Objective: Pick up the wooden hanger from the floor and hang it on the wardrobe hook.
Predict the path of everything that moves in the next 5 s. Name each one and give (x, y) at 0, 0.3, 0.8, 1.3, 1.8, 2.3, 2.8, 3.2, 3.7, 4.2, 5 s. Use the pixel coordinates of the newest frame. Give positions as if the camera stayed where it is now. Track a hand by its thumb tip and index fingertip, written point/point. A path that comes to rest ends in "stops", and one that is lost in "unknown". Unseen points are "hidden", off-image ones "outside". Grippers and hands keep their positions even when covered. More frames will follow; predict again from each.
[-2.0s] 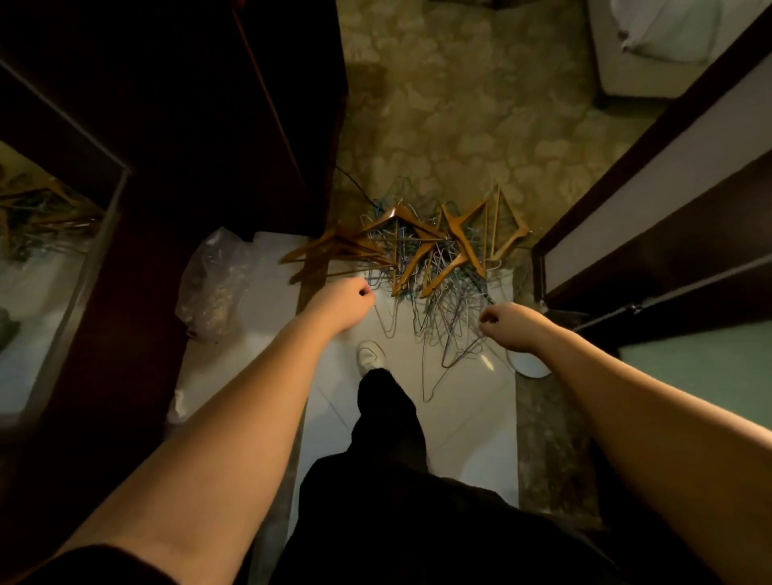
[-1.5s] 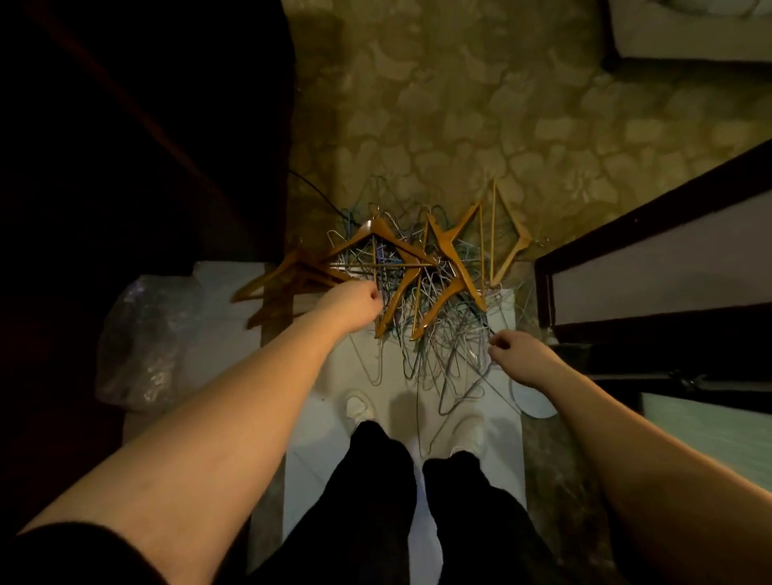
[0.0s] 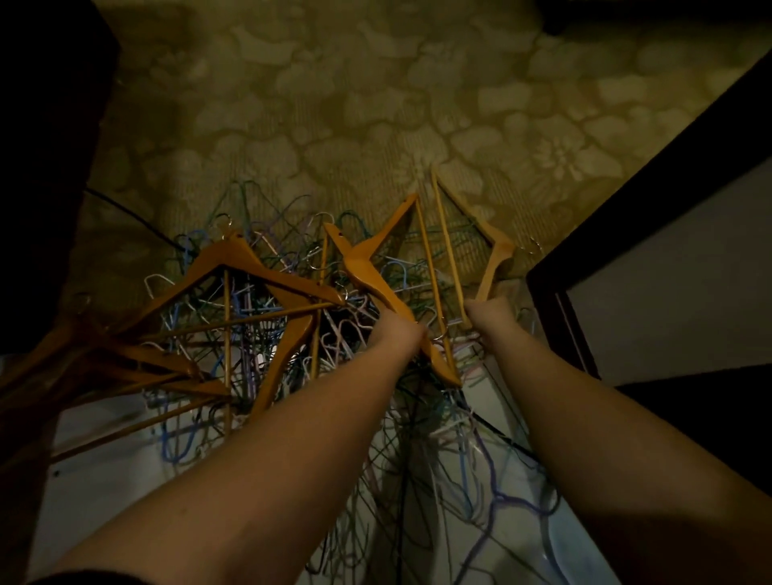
glossy orange wooden hanger: (388, 277) (389, 271) (395, 245) (359, 175) (269, 186) (137, 213) (90, 262) (153, 230) (180, 225) (160, 230) (177, 205)
pale wooden hanger: (474, 246) (490, 254) (509, 232) (433, 136) (287, 186) (163, 225) (115, 277) (175, 244) (198, 222) (182, 243) (198, 223)
glossy brown wooden hanger: (224, 287) (224, 287) (224, 287) (224, 287) (224, 287) (241, 280) (226, 283) (216, 215) (204, 215) (202, 246) (218, 227)
orange-brown wooden hanger: (262, 329) (262, 329) (262, 329) (262, 329) (262, 329) (262, 329) (262, 329) (262, 329) (262, 329) (331, 306) (413, 210)
left hand: (425, 322)/(403, 323) (416, 315)/(405, 320) (403, 272)/(406, 272) (380, 190)/(376, 199) (290, 188)/(289, 186) (153, 237)/(135, 221) (95, 263)/(108, 272) (154, 230)/(160, 231) (209, 231)/(213, 231) (184, 239)/(205, 237) (200, 216)/(221, 211)
right hand: (463, 303)/(478, 306) (498, 295)/(485, 303) (503, 280)/(494, 292) (444, 233)/(455, 211) (290, 253)/(294, 231) (298, 286)/(322, 278) (283, 294)/(297, 308) (270, 254)/(276, 250) (227, 299)/(232, 284) (346, 338)/(369, 353) (441, 276)/(460, 278)

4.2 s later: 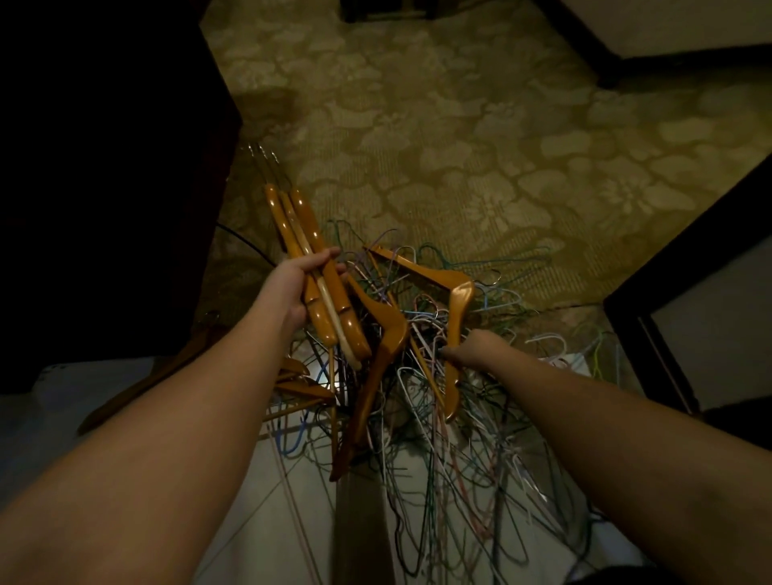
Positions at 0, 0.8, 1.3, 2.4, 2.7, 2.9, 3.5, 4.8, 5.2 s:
glossy orange wooden hanger: (294, 253) (315, 225) (183, 142) hidden hidden hidden hidden hidden hidden
pale wooden hanger: (310, 263) (330, 239) (214, 178) hidden hidden hidden hidden hidden hidden
glossy brown wooden hanger: (326, 265) (344, 252) (298, 266) hidden hidden hidden hidden hidden hidden
orange-brown wooden hanger: (442, 311) (514, 232) (566, 79) hidden hidden hidden hidden hidden hidden
left hand: (329, 255)/(341, 255) (352, 235)/(361, 232) (258, 144)/(272, 153) unknown
right hand: (441, 347)/(462, 362) (533, 291)/(551, 293) (646, 196)/(683, 187) unknown

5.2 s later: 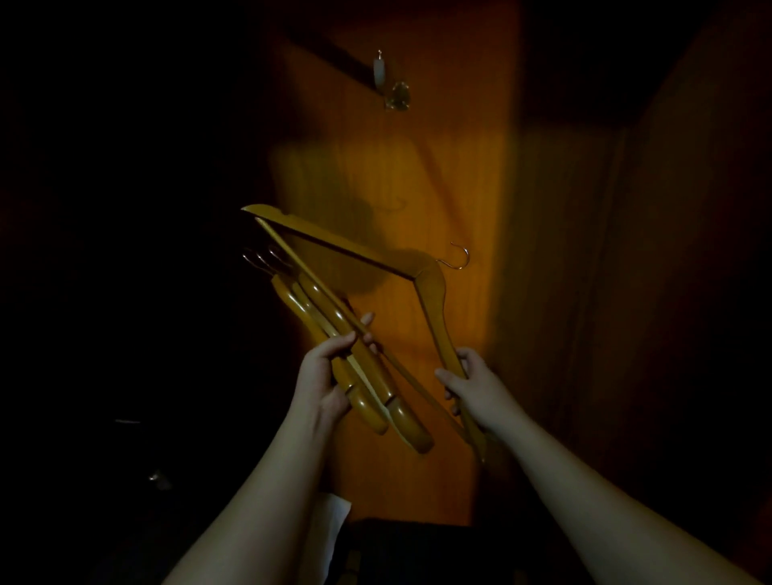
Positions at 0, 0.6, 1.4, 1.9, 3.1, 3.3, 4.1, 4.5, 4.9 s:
glossy orange wooden hanger: (320, 338) (320, 334) (321, 312) (321, 310) (300, 245) (289, 215) (258, 193) (264, 197) (269, 200)
pale wooden hanger: (339, 344) (338, 354) (340, 333) (341, 331) (331, 262) (327, 237) (289, 217) (296, 224) (300, 229)
glossy brown wooden hanger: (358, 347) (354, 358) (354, 333) (354, 330) (348, 258) (341, 230) (305, 215) (311, 223) (315, 228)
orange-brown wooden hanger: (396, 302) (408, 312) (407, 277) (403, 275) (445, 206) (432, 190) (400, 157) (399, 161) (390, 167)
left hand: (362, 338)/(380, 318) (360, 344)/(375, 335) (359, 316)/(372, 307) (357, 315)/(368, 306) (348, 244)/(356, 233) (341, 215)/(348, 205) (304, 199)/(317, 190) (306, 205)/(319, 199) (319, 212)/(328, 213)
right hand: (436, 368)/(443, 353) (462, 299)/(435, 300) (492, 245)/(460, 243) (465, 241)/(439, 246) (473, 205)/(486, 182) (452, 182)/(463, 159) (418, 151)/(424, 128) (417, 156)/(423, 131) (407, 156)/(420, 133)

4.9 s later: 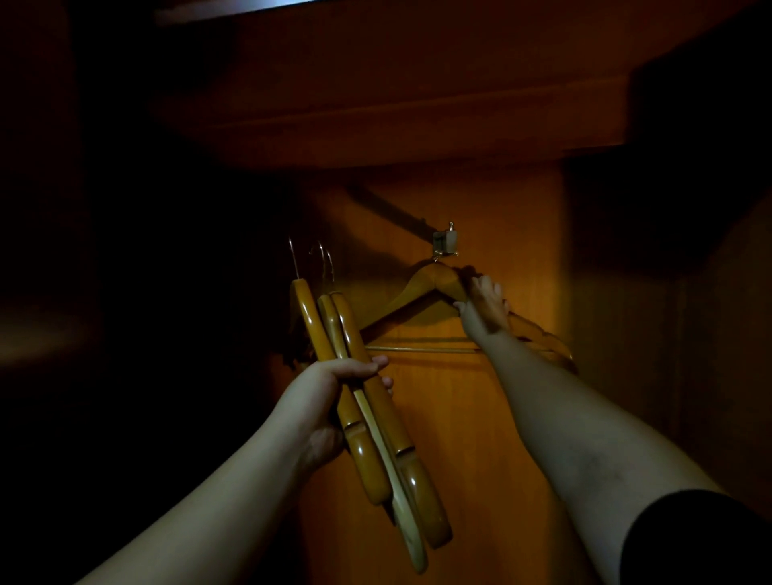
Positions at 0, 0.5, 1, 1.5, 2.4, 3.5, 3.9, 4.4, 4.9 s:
glossy orange wooden hanger: (327, 362) (327, 375) (327, 389) (330, 457) (318, 520) (323, 358) (320, 338) (324, 342) (324, 344)
pale wooden hanger: (358, 394) (359, 406) (359, 419) (363, 495) (352, 556) (355, 395) (352, 376) stops
glossy brown wooden hanger: (375, 393) (378, 406) (381, 421) (390, 505) (468, 532) (504, 350) (477, 310) (455, 310) (447, 310)
right hand: (456, 299)/(467, 276) (450, 304)/(465, 280) (455, 316)/(469, 282) (358, 387)/(349, 410) (433, 486)/(434, 463) (511, 334)/(529, 314) (486, 295)/(500, 280) (462, 299)/(479, 276) (455, 297)/(470, 277)

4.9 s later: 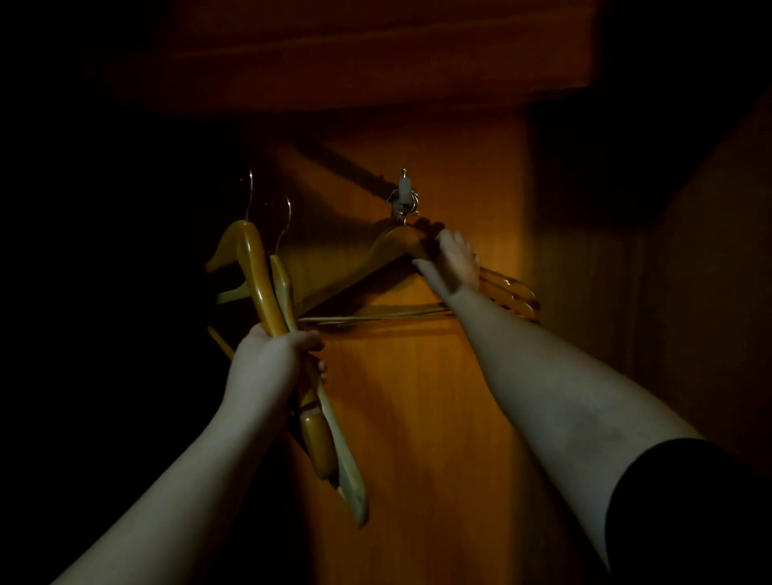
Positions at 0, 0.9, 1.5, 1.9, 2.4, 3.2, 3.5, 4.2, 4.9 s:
glossy orange wooden hanger: (268, 311) (268, 338) (295, 397) (265, 421) (268, 391) (301, 307) (309, 298) (306, 302) (312, 308)
pale wooden hanger: (300, 347) (302, 374) (332, 424) (373, 402) (429, 387) (466, 302) (453, 270) (423, 279) (415, 279)
left hand: (316, 332)/(307, 332) (317, 361)/(308, 358) (349, 410)/(330, 405) (313, 427)/(300, 428) (314, 397)/(304, 399) (341, 321)/(331, 326) (349, 315)/(340, 317) (347, 318)/(337, 323) (355, 325)/(345, 333)
right hand: (417, 258)/(432, 237) (411, 263)/(434, 241) (302, 375)/(304, 397) (368, 371)/(362, 370) (436, 364)/(439, 353) (468, 281)/(484, 240) (455, 251)/(474, 219) (423, 263)/(433, 234) (421, 263)/(429, 240)

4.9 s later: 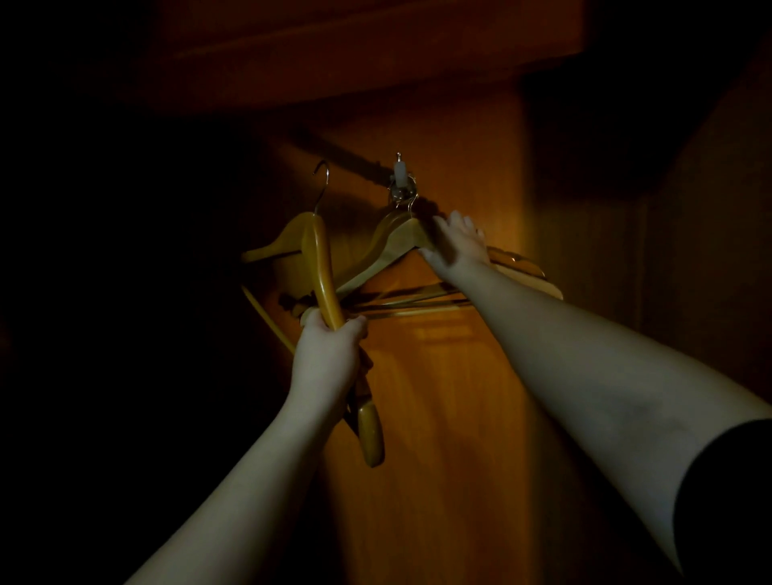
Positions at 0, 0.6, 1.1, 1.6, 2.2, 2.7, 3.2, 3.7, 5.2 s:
glossy orange wooden hanger: (320, 297) (320, 307) (326, 323) (370, 352) (411, 380) (421, 370) (423, 365) (458, 286) hidden
left hand: (362, 310)/(353, 318) (363, 319)/(354, 327) (367, 338)/(356, 342) (418, 381)/(402, 383) (381, 259)/(370, 256) (417, 265)/(417, 277) (413, 256)/(412, 281) (379, 286)/(374, 287) unknown

